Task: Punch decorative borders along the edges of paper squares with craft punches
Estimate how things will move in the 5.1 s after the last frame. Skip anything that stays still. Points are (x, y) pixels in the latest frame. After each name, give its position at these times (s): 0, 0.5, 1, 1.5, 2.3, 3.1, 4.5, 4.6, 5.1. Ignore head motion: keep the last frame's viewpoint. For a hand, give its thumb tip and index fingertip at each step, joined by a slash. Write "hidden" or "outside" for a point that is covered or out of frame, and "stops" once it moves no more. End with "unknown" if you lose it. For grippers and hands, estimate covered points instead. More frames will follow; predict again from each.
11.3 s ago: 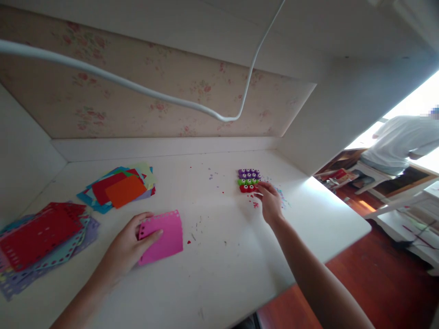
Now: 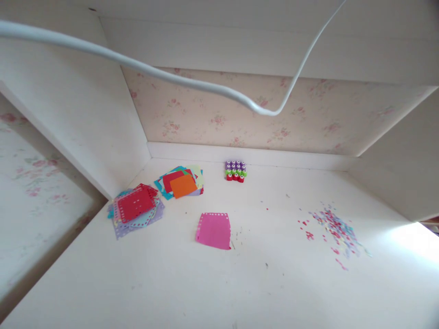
pink paper square: (213, 230) (213, 230) (213, 230) (213, 230) (213, 230) (213, 230) (219, 225) (222, 219) (229, 221)
orange paper square: (183, 186) (183, 186) (183, 186) (183, 189) (178, 183) (173, 176) stops
red craft punch: (241, 178) (241, 178) (241, 178) (241, 178) (241, 178) (241, 178) (242, 182) (243, 186) (250, 212)

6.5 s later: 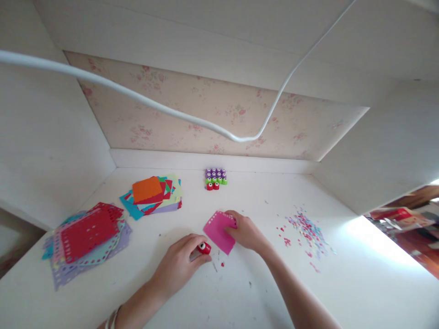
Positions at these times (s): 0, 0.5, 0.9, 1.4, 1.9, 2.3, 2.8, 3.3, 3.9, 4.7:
pink paper square: (222, 231) (220, 246) (221, 240) (231, 232) (229, 231) (228, 231) (226, 232) (224, 233) (221, 236) (220, 235)
red craft punch: (204, 248) (203, 246) (203, 241) (205, 242) (207, 239) (209, 239) (209, 241) stops
left hand: (208, 255)/(208, 243) (206, 253)/(210, 244) (204, 248)/(207, 240) (205, 248)/(208, 240) (206, 249)/(208, 238) (206, 248)/(209, 238) (206, 248)/(209, 238) (208, 248)/(211, 239) (206, 245)/(211, 240) (211, 238)/(210, 243)
right hand: (229, 228)/(224, 213) (239, 231)/(236, 232) (226, 235)/(227, 231) (241, 228)/(242, 224) (236, 231)/(241, 215) (236, 230)/(241, 215) (234, 232)/(239, 217) (231, 239)/(230, 221) (227, 249)/(219, 239) (226, 248)/(219, 240)

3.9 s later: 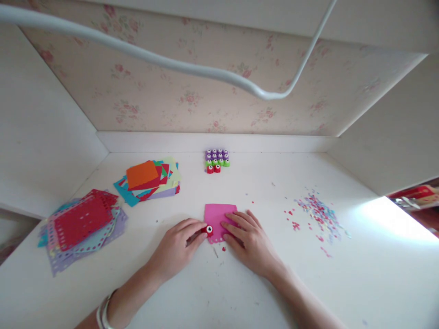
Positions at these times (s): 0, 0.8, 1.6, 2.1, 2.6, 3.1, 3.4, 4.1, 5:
pink paper square: (222, 222) (221, 222) (223, 223) (226, 225) (227, 226) (227, 226) (227, 226) (225, 222) (245, 204)
red craft punch: (208, 230) (208, 231) (199, 234) (199, 236) (244, 211) (280, 194) stops
left hand: (205, 233)/(211, 227) (210, 225)/(210, 230) (203, 225)/(202, 232) (199, 240)/(204, 230) (208, 243)/(213, 230) (210, 247)/(217, 235) (210, 247)/(217, 236) (209, 246)/(216, 232) (199, 182)/(211, 177)
right hand: (228, 235)/(220, 225) (228, 235)/(220, 227) (229, 235)/(221, 227) (223, 243)/(215, 227) (249, 216)/(245, 207) (281, 193)/(284, 190) (281, 194)/(286, 189) (236, 223)/(233, 206) (253, 206)/(266, 189)

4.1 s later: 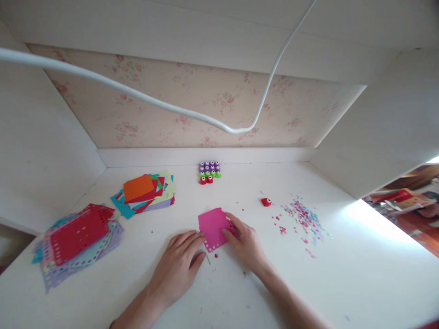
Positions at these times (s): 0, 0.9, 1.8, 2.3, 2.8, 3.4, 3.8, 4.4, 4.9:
pink paper square: (215, 228) (233, 211) (227, 216) (222, 220) (222, 219) (222, 219) (219, 222) stops
red craft punch: (203, 181) (199, 185) (198, 204) (201, 226) (202, 227) stops
left hand: (202, 253)/(208, 239) (192, 193)/(204, 188) (197, 203)/(201, 205) (199, 230)/(203, 222) (202, 232)/(204, 223) stops
right hand: (227, 230)/(224, 213) (241, 213)/(253, 197) (235, 220)/(229, 216) (230, 225)/(226, 217) (230, 225)/(226, 218) (229, 226)/(224, 219) (228, 229)/(223, 221) (225, 234)/(218, 225) (224, 234)/(218, 225)

